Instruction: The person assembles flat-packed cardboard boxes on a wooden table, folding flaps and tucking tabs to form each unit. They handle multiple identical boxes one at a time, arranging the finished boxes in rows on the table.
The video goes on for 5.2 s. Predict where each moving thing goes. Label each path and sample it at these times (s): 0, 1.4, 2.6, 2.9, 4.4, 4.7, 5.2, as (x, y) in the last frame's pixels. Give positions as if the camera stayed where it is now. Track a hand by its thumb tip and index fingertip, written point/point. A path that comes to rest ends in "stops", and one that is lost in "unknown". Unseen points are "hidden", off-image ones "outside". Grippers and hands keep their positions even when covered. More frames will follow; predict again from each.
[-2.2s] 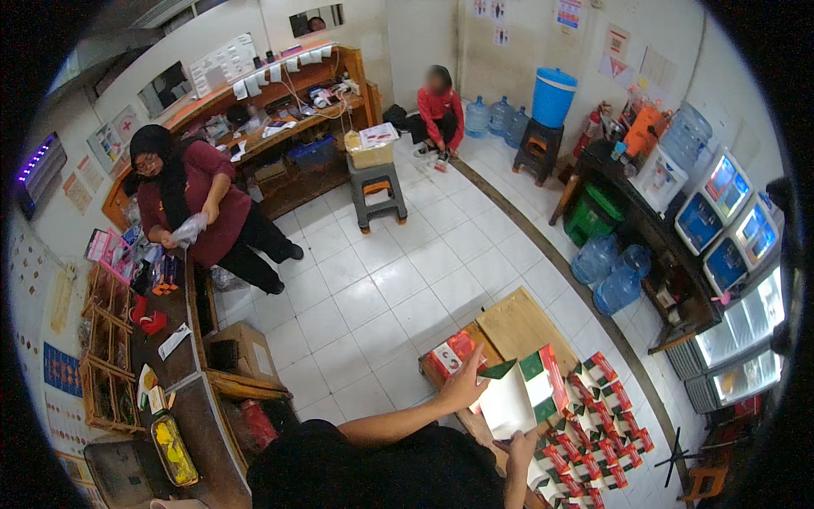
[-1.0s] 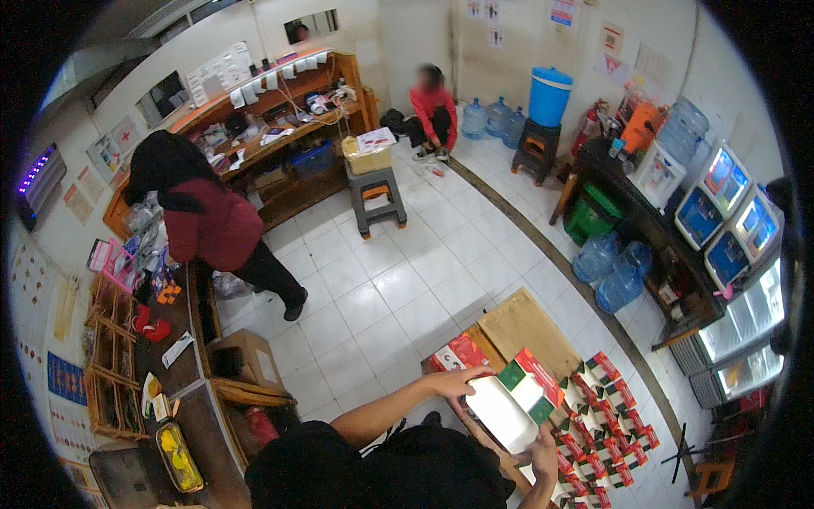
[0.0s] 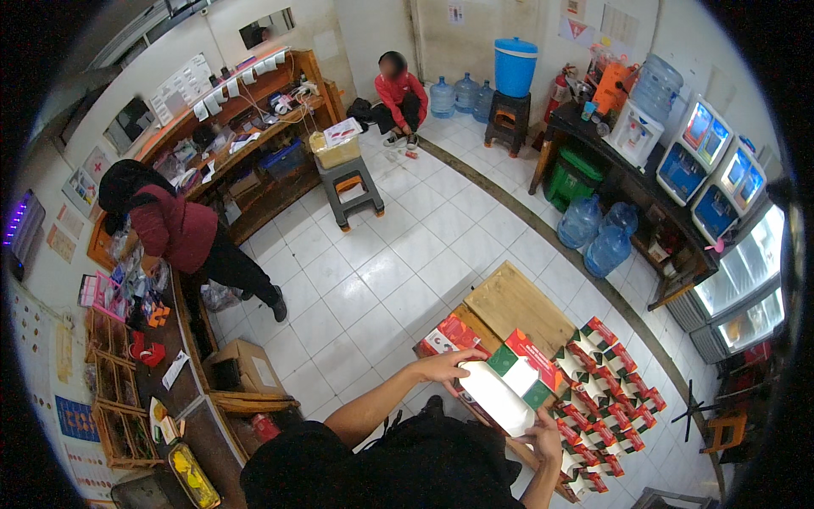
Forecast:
red and green cardboard food box: (509, 386) (551, 381) (558, 374) stops
red and green cardboard food box: hidden (476, 369) (477, 372) (482, 372) (516, 392) (526, 405) (511, 402)
left hand: (468, 376)/(485, 357) (521, 384)/(518, 378) (467, 381)/(464, 364) (464, 379)/(465, 368) (499, 381)/(503, 364) (512, 392)/(519, 378) (500, 389)/(503, 358)
right hand: (527, 430)/(527, 405) (580, 379)/(578, 376) (477, 387)/(482, 388) (483, 385)/(487, 385) (512, 402)/(549, 384) (523, 421)/(530, 408) (519, 418)/(526, 399)

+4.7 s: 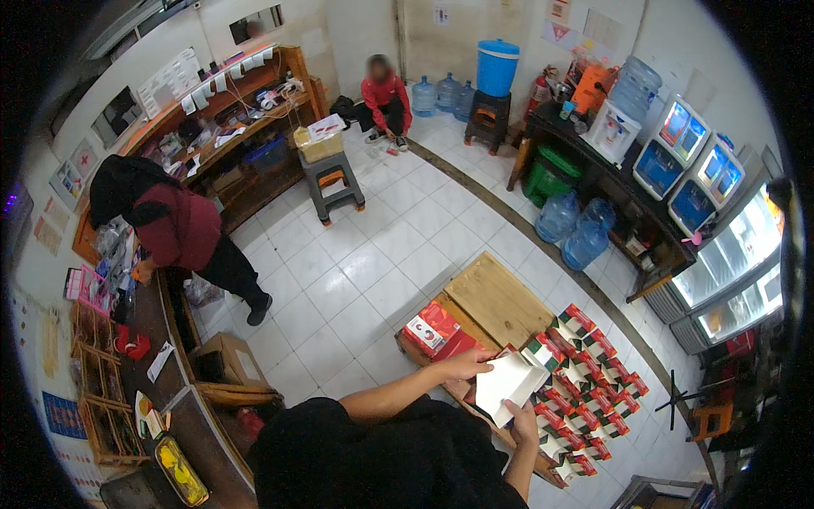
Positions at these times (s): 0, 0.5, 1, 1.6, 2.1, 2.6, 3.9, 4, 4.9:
red and green cardboard food box: (509, 384) (494, 382) (480, 354) (489, 342) (461, 325) (456, 325) (476, 375) (488, 387) (526, 377)
left hand: (494, 371)/(501, 358) (482, 370)/(484, 340) (463, 333)/(460, 329) (453, 322)/(452, 321) (428, 320)/(426, 313) (419, 322)/(419, 314) (436, 361)/(438, 360) (449, 376)/(449, 376) (456, 370)/(448, 355)
right hand: (507, 401)/(512, 389) (502, 399)/(508, 381) (488, 377)/(517, 348) (493, 385)/(498, 369) (546, 328)/(550, 312) (634, 359)/(650, 287) unknown

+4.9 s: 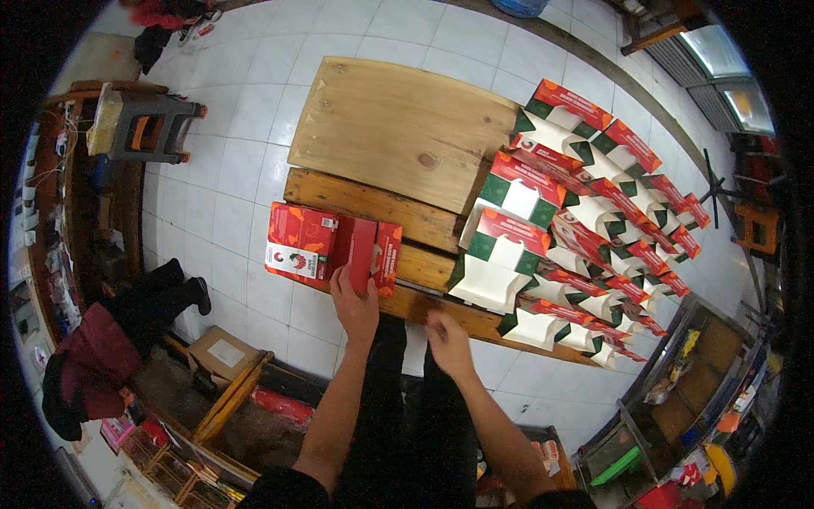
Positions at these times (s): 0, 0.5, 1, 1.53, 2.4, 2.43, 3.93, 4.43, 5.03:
red and green cardboard food box: (373, 256) (372, 255) (395, 328) (458, 335) (460, 324) (457, 325) hidden hidden hidden
left hand: (371, 281)/(346, 265) (368, 275)/(352, 250) (364, 316)/(361, 295) (409, 346)/(415, 342) (339, 353)/(340, 350) (331, 357)/(332, 354) (154, 304)/(158, 304) (110, 262)/(115, 266) (100, 249)/(104, 250)
right hand: (428, 327)/(432, 314) (386, 268)/(401, 254) (406, 340)/(400, 338) (500, 338)/(500, 335) (484, 334)/(492, 306) (473, 336)/(479, 310) (104, 157)/(108, 152) (76, 171)/(79, 167) (69, 141)/(70, 134)

